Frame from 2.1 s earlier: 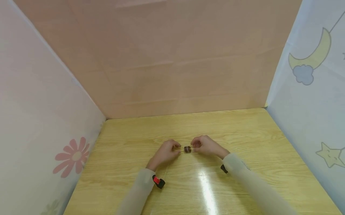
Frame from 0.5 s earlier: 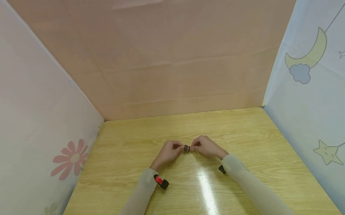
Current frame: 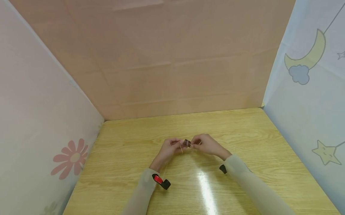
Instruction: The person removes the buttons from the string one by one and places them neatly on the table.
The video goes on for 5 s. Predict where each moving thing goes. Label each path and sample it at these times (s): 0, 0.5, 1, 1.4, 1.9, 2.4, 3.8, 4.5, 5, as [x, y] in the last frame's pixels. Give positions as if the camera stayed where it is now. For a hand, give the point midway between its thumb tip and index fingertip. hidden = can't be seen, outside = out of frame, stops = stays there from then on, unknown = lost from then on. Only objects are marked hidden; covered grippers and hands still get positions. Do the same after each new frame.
yellow string threaded with brown buttons: [187, 143] [188, 140] [187, 138] [188, 139] [191, 137] [193, 137] stops
left hand: [187, 143] [186, 139] [186, 138] [187, 140] [188, 138] [193, 138] [193, 141] [189, 140] [186, 140]
right hand: [194, 148] [193, 142] [189, 140] [189, 140] [192, 138] [194, 138] stops

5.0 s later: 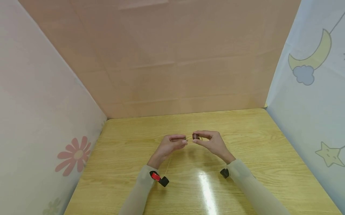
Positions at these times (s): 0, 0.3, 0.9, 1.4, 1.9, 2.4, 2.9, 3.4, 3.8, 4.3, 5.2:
round brown button: [185, 139] [182, 140] [175, 141] [168, 139] [165, 138] stops
left hand: [188, 140] [185, 141] [177, 141] [171, 139] [169, 140] [170, 141] [171, 141] [170, 136] [174, 133] [186, 134] [196, 136]

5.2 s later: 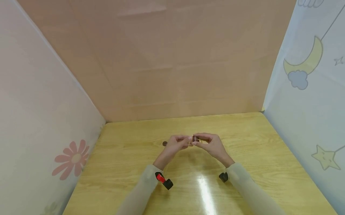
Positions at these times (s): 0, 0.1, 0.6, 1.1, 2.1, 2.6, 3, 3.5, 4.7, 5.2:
round brown button: hidden hidden hidden hidden [190, 141] [186, 142] [186, 142] [180, 142] [159, 144] [159, 143]
left hand: [195, 139] [196, 141] [197, 143] [197, 144] [194, 143] [190, 144] [189, 144] [183, 144] [162, 146] [162, 145]

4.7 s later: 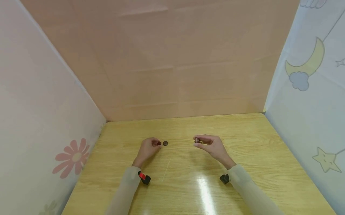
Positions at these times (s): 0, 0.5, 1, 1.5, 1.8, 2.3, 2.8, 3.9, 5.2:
round brown button: hidden hidden hidden hidden hidden hidden hidden [189, 141] [179, 141]
left hand: [162, 146] [163, 145] [162, 144] [163, 139] [172, 140] [190, 141] [196, 142] [192, 143] [183, 143]

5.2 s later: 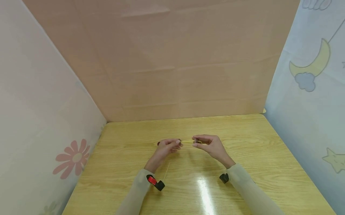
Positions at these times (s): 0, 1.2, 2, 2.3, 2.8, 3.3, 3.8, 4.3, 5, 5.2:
round brown button: [180, 141] [162, 141] [153, 143] stops
left hand: [183, 143] [165, 141] [157, 144] [156, 145] [157, 145] [157, 141] [175, 143] [190, 144] [197, 146] [197, 146]

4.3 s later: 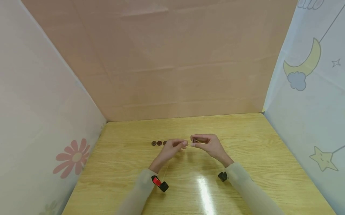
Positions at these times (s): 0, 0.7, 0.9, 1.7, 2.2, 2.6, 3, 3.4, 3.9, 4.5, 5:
round brown button: hidden hidden hidden [191, 141] [188, 141] [184, 141] [182, 142] [179, 141] [172, 141] [158, 141] [152, 142]
left hand: [189, 143] [196, 145] [196, 145] [195, 145] [192, 145] [188, 145] [185, 144] [181, 142] [174, 142] [161, 142] [155, 144]

